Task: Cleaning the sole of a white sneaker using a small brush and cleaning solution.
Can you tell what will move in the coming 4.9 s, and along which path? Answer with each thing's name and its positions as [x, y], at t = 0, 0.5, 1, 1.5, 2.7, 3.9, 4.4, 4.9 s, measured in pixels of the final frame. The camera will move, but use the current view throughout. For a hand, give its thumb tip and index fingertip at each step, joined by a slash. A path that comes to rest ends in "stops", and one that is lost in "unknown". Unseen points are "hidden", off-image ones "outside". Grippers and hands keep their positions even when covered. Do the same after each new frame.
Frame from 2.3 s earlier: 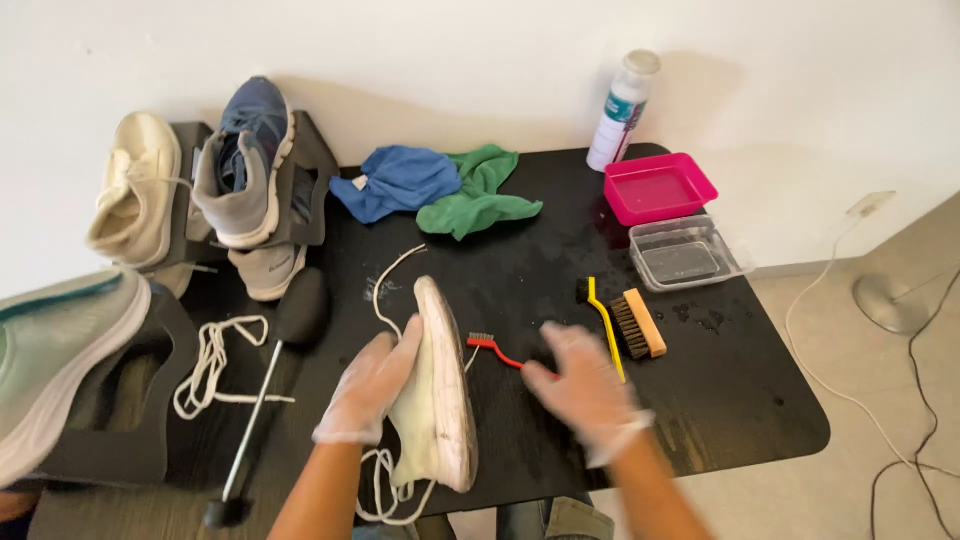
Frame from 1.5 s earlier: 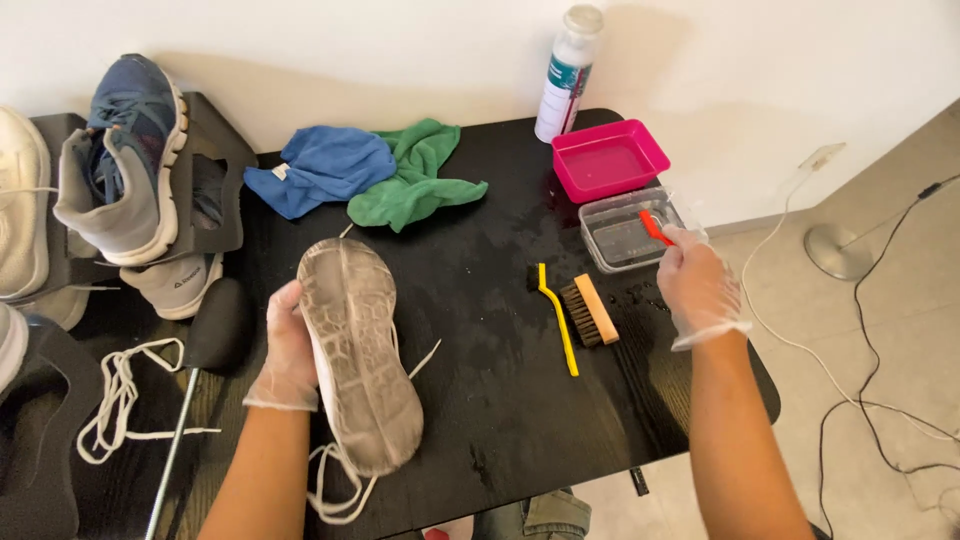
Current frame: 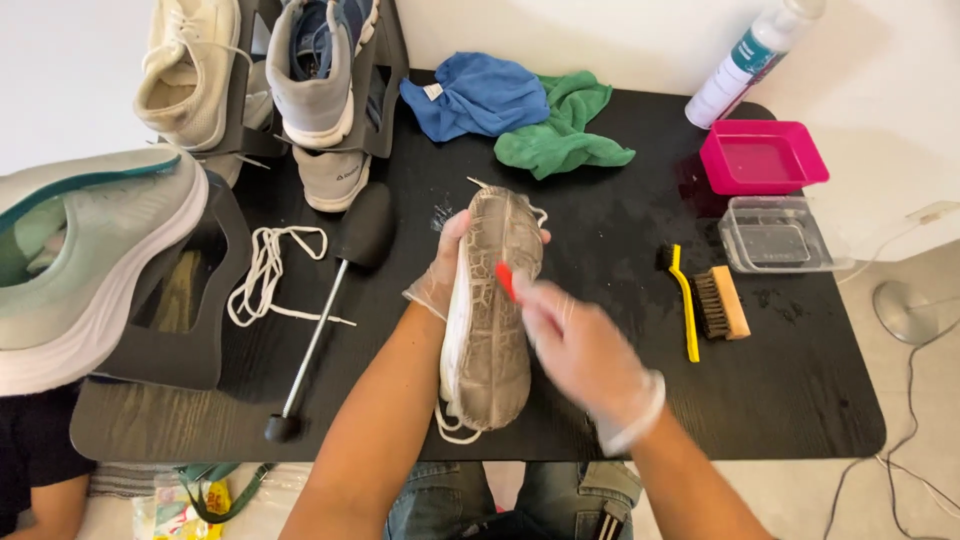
white sneaker with dirty sole: [492, 312] [485, 328] [491, 337] [487, 339] [503, 284] [476, 362] [469, 364] [501, 262]
small red brush: [511, 288] [554, 214] [564, 212] [587, 218] [822, 217] [595, 351] [530, 382] [554, 367]
left hand: [470, 214]/[525, 196] [485, 223]/[541, 214] [496, 238]/[538, 242] [498, 254]/[542, 252] [597, 220]/[608, 186] [514, 432]/[420, 342] [483, 370]/[415, 337] [464, 227]/[445, 229]
right hand: [529, 300]/[511, 276] [556, 247]/[537, 231] [566, 249]/[549, 234] [585, 254]/[560, 244] [797, 241]/[784, 225] [578, 349]/[564, 311] [523, 355]/[514, 324] [545, 337]/[538, 307]

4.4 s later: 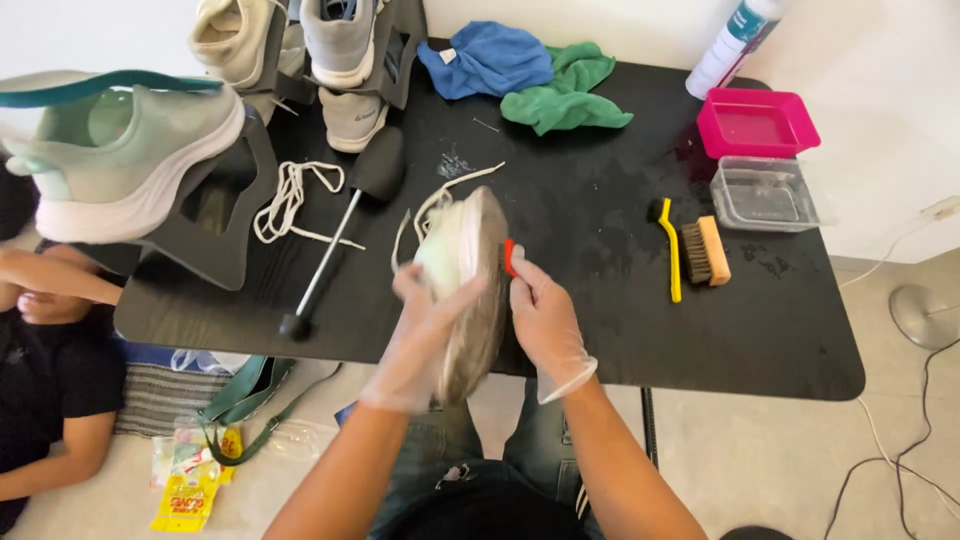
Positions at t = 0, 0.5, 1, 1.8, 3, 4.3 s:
white sneaker with dirty sole: [466, 285] [504, 211] [506, 189] [510, 195] [512, 207] [513, 208]
small red brush: [511, 262] [534, 244] [526, 255] [531, 259] [540, 152] [551, 199]
left hand: [478, 287]/[420, 264] [471, 176]/[454, 182] [470, 166]/[455, 171] [477, 172]/[464, 180] [487, 176]/[472, 193] [483, 176]/[471, 187]
right hand: [516, 280]/[511, 257] [537, 265]/[533, 243] [526, 275]/[525, 251] [533, 274]/[530, 249] [543, 172]/[540, 145] [555, 228]/[554, 195]

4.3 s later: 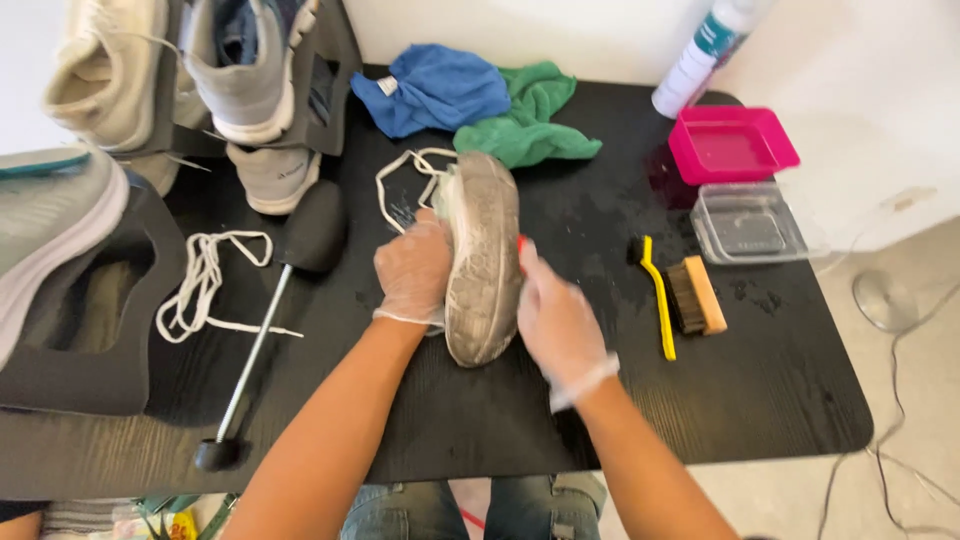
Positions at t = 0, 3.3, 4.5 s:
small red brush: [522, 246] [548, 309] [563, 293]
right hand: [531, 292]/[526, 249] outside/[953, 225] [581, 314]/[589, 314]

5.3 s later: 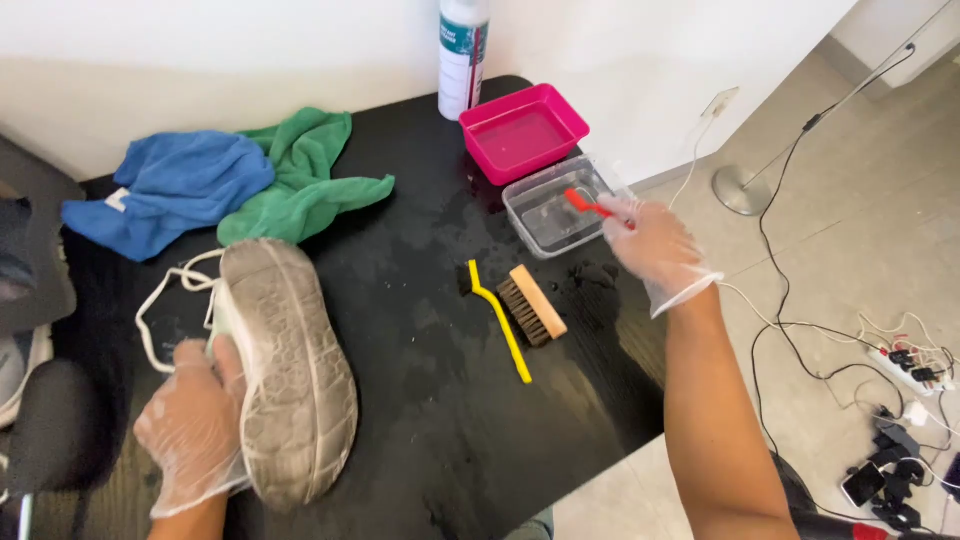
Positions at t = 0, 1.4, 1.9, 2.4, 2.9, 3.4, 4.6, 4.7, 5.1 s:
white sneaker with dirty sole: [282, 369] [304, 362] [304, 347] [282, 384] [286, 404] [295, 389] [298, 395] [293, 385] [293, 388]
small red brush: [598, 210] [518, 159] [345, 337] [330, 365] [345, 409] [347, 401] [343, 309] [337, 309] [345, 318]
left hand: [227, 346]/[207, 370] [236, 338]/[225, 361] [243, 328]/[226, 335] [221, 321]/[198, 289] [205, 322]/[229, 301] [222, 313]/[242, 295] [223, 316]/[244, 315] [227, 313]/[245, 325] [221, 315]/[239, 304]
right hand: [610, 227]/[594, 204] [522, 194]/[512, 194] [354, 386]/[335, 332] [334, 412]/[323, 378] [344, 468]/[342, 410] [341, 455]/[331, 403] [345, 345]/[337, 311] [345, 356]/[335, 320] [350, 364]/[341, 329]

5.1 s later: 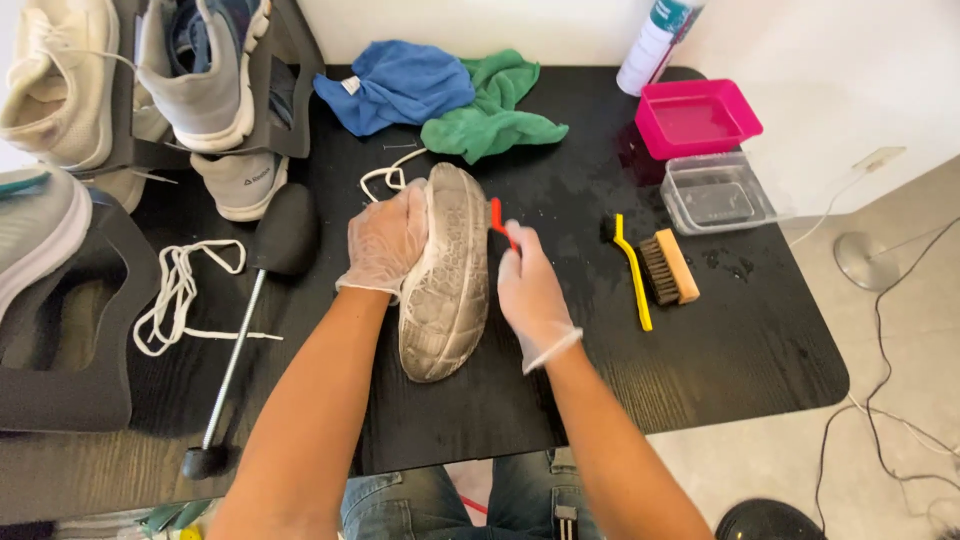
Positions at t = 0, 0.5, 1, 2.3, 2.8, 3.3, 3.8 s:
small red brush: [502, 229] [494, 210] [503, 216] [505, 330] [502, 310] [498, 293] [495, 307]
right hand: [512, 260]/[506, 233] [506, 237]/[502, 208] [511, 246]/[507, 219] [511, 362]/[503, 322] [513, 347]/[503, 311] [511, 327]/[503, 295] [509, 337]/[500, 299]

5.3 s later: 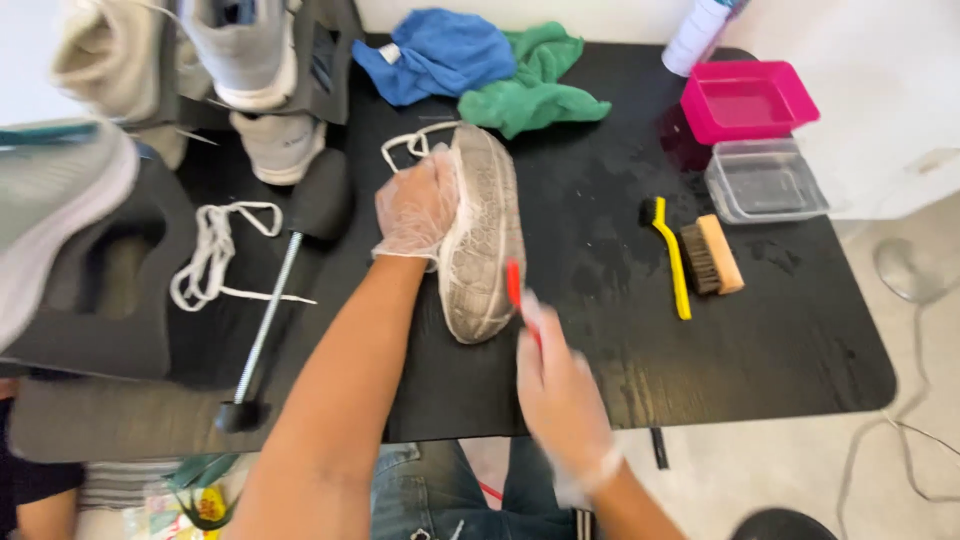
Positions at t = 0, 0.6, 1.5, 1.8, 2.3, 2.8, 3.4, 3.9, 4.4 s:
small red brush: [519, 301] [515, 328] [496, 161] [504, 221] [502, 189] [493, 190] [487, 183] [483, 204] [494, 219]
left hand: [447, 154]/[443, 177] [443, 151]/[441, 179] [441, 153]/[438, 174] [443, 155]/[439, 179] [442, 154]/[446, 147] [447, 155]/[446, 142] [452, 162]/[455, 171] [451, 162]/[452, 186] [449, 163]/[449, 185]
right hand: [525, 340]/[519, 300] [520, 357]/[515, 320] [505, 192]/[497, 171] [516, 251]/[509, 221] [516, 220]/[506, 196] [504, 237]/[497, 201] [499, 227]/[495, 201] [498, 247]/[490, 218] [504, 254]/[492, 233]

